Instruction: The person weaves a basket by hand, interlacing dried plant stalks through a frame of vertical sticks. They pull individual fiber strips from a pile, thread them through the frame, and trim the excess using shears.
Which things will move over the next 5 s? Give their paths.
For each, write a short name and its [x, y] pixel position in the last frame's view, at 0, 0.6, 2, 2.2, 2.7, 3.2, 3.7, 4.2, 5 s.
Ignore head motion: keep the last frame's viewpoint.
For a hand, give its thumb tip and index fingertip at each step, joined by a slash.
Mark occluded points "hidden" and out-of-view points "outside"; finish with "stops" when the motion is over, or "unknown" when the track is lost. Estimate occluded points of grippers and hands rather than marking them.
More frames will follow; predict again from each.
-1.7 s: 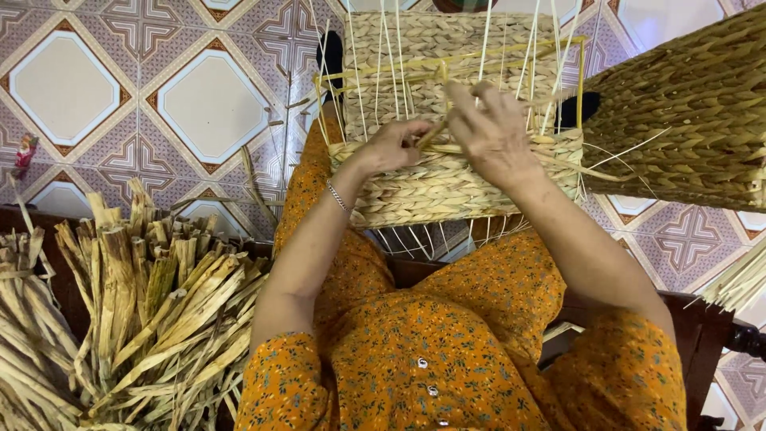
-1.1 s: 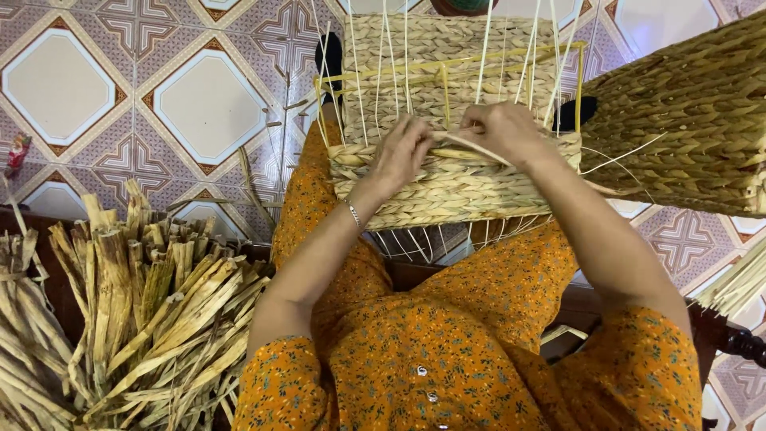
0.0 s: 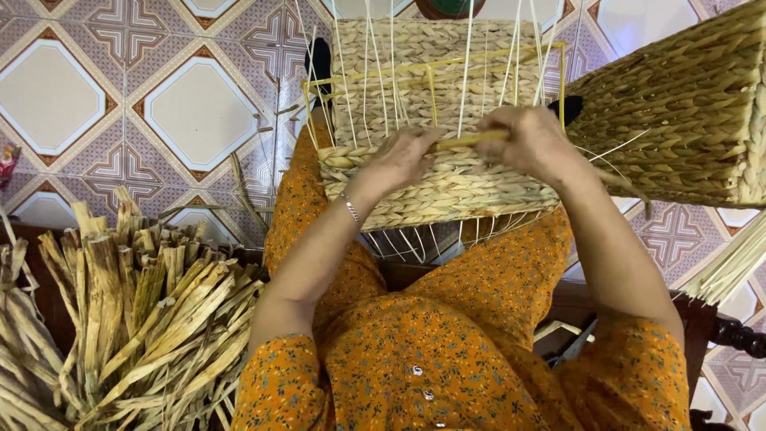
partly woven basket with yellow frame and upright sticks: [440, 153] [435, 155] [438, 153] [436, 152] [439, 145] [438, 149] [437, 150] [431, 155] [431, 165]
long dried fiber strip: [473, 141] [429, 68] [422, 101] [428, 101] [480, 106] [526, 120] [600, 142] [604, 187] [549, 204]
left hand: [413, 162]/[435, 146] [422, 133]/[419, 126] [442, 131]/[438, 144] [439, 130]/[438, 138] [440, 130]/[428, 144] [415, 142]/[420, 138] [321, 140]/[299, 127] [303, 109]/[292, 102] [318, 116]/[304, 101]
right hand: [479, 149]/[482, 136] [439, 120]/[437, 115] [483, 131]/[474, 123] [488, 130]/[479, 127] [545, 121]/[531, 125] [558, 129]/[541, 132] [568, 122]/[574, 124] [567, 164]/[560, 168] [556, 195]/[549, 201]

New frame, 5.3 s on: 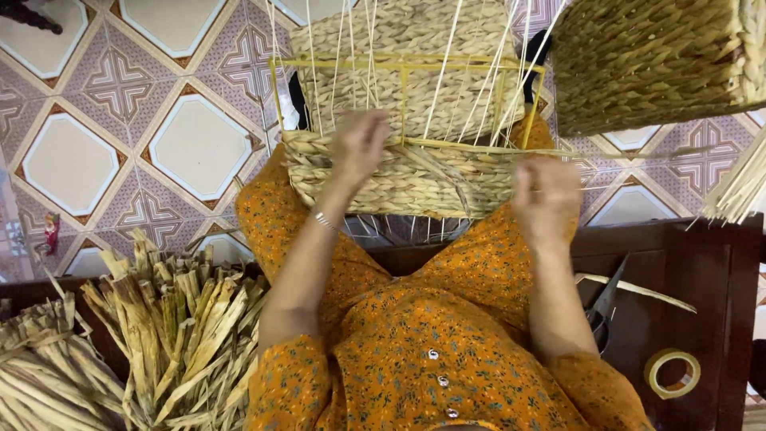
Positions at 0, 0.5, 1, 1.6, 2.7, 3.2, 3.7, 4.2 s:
long dried fiber strip: [563, 154] [567, 165] [500, 227] [476, 212] [604, 123] [601, 176] [566, 218] [557, 200]
left hand: [383, 120]/[385, 114] [415, 146]/[428, 138] [441, 152]/[432, 137] [413, 143]/[414, 136] [458, 166]/[443, 159] [432, 147]/[434, 145] [429, 133]/[434, 100] [441, 156]/[458, 145]
right hand: [520, 163]/[523, 164] [453, 154]/[447, 150] [455, 143]/[458, 147] [443, 151]/[464, 151] [494, 116]/[496, 123] [465, 157]/[475, 150] [469, 156]/[471, 159] [482, 150]/[470, 144]

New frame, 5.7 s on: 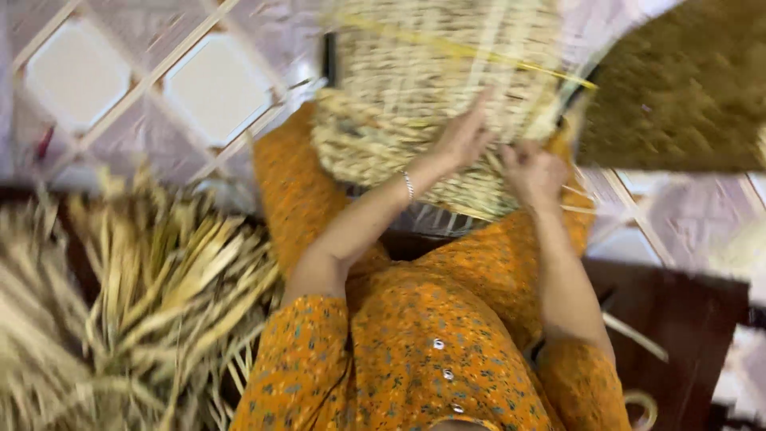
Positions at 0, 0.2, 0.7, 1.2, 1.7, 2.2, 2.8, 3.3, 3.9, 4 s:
dried fiber strip with olive tint: hidden hidden hidden [245, 210] [508, 157] [651, 205] [583, 188] [558, 181] [534, 166] [531, 170]
left hand: [490, 135]/[485, 86] [412, 146]/[412, 120] [179, 259]/[159, 251] [246, 204]/[248, 193] [481, 166]/[485, 151] [473, 139]/[477, 128] [470, 145]/[469, 151] [477, 128]/[481, 113] [472, 133]/[488, 132] [478, 141]/[491, 141]
right hand: [502, 147]/[515, 154] [497, 144]/[510, 150] [498, 141]/[506, 143] [505, 143]/[516, 140] [520, 156]/[510, 154] unknown

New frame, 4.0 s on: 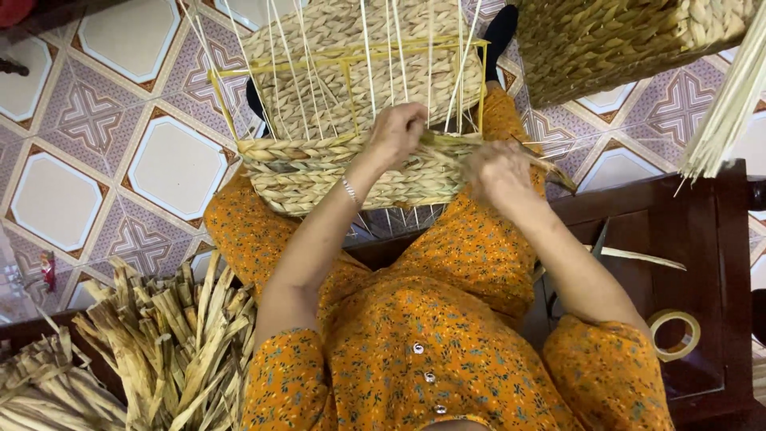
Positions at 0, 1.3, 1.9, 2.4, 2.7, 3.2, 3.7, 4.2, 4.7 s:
dried fiber strip with olive tint: [467, 142] [541, 156] [569, 147] [478, 125] [473, 130] [479, 128] [458, 144] [472, 147] [477, 125]
left hand: [409, 131]/[422, 126] [417, 124]/[418, 101] [423, 152]/[448, 131] [453, 150]/[440, 147] [432, 140]/[434, 137] [408, 102]/[421, 118] [432, 128]/[426, 114] [432, 136]/[442, 126] [461, 155]/[450, 150]
right hand: [465, 172]/[471, 162] [465, 145]/[474, 139] [494, 115]/[499, 112] [495, 121]/[500, 126] [494, 131]/[497, 129] [511, 136]/[518, 134] [468, 144]/[480, 147] [490, 160]/[498, 162] [487, 113]/[507, 109]

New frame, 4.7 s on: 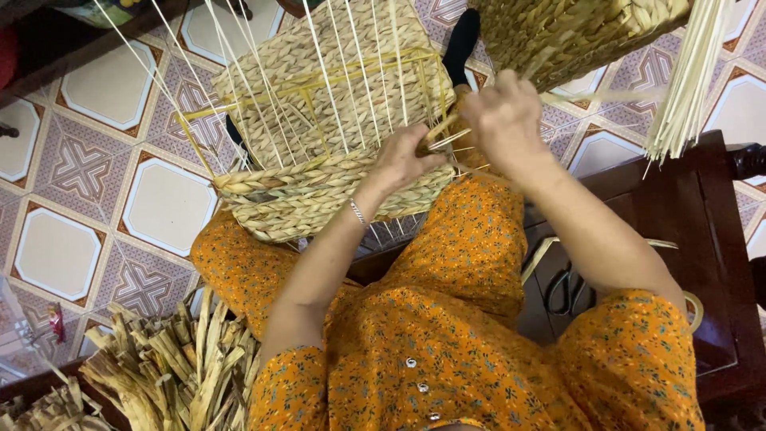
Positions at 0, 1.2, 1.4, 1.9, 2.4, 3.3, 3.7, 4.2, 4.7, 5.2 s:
dried fiber strip with olive tint: [452, 126] [469, 144] [471, 131] [447, 22] [460, 19] [425, 53] [425, 57] [427, 32] [474, 63] [464, 122]
left hand: [441, 157]/[431, 153] [408, 146]/[429, 130] [418, 152]/[438, 128] [416, 124]/[413, 106] [419, 122]/[412, 106] [417, 121]/[413, 106] [417, 120]/[412, 106] [423, 127]/[412, 106] [426, 133]/[436, 133] [449, 117]/[439, 123]
right hand: [458, 114]/[477, 107] [493, 159]/[500, 153] [496, 124]/[511, 122] [456, 123]/[456, 119] [443, 130]/[434, 123] [461, 116]/[468, 104] [465, 131]/[466, 128] [450, 129]/[452, 128] [444, 130]/[442, 107] [458, 104]/[456, 106]

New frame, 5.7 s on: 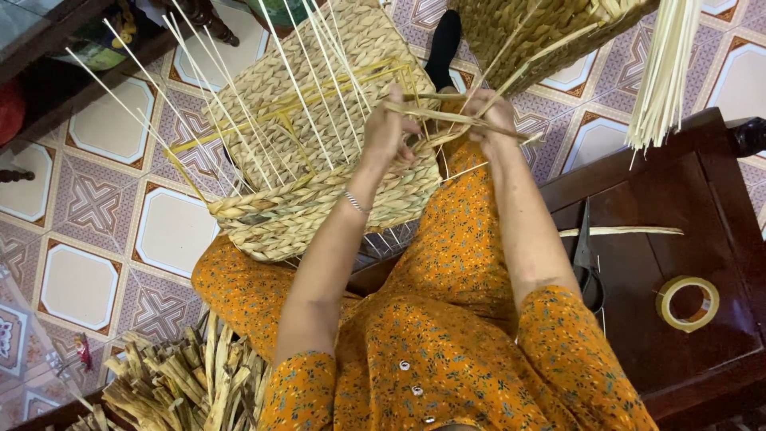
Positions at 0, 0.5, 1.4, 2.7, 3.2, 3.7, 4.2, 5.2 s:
partly woven basket with yellow frame and upright sticks: [316, 170] [314, 168] [316, 163] [312, 166] [324, 165] [323, 163] [332, 167] [322, 169]
black-handled shears: [585, 259] [585, 259] [585, 259] [585, 259] [585, 259] [587, 254] [631, 261] [584, 220]
dried fiber strip with olive tint: [449, 116] [409, 81] [462, 94] [484, 99] [411, 63] [402, 74] [411, 74] [349, 43]
left hand: [405, 95]/[409, 102] [411, 104]/[418, 100] [424, 123]/[417, 121] [425, 128]/[430, 113] [379, 97]/[384, 103] [351, 95]/[361, 101] [353, 96]/[364, 106] [337, 109]/[340, 111]
right hand: [471, 99]/[467, 95] [520, 94]/[508, 100] [542, 105]/[541, 101] [563, 111]/[551, 109] [560, 213]/[568, 216] [565, 274]/[586, 259] [532, 245]/[564, 210] [530, 209]/[550, 181]

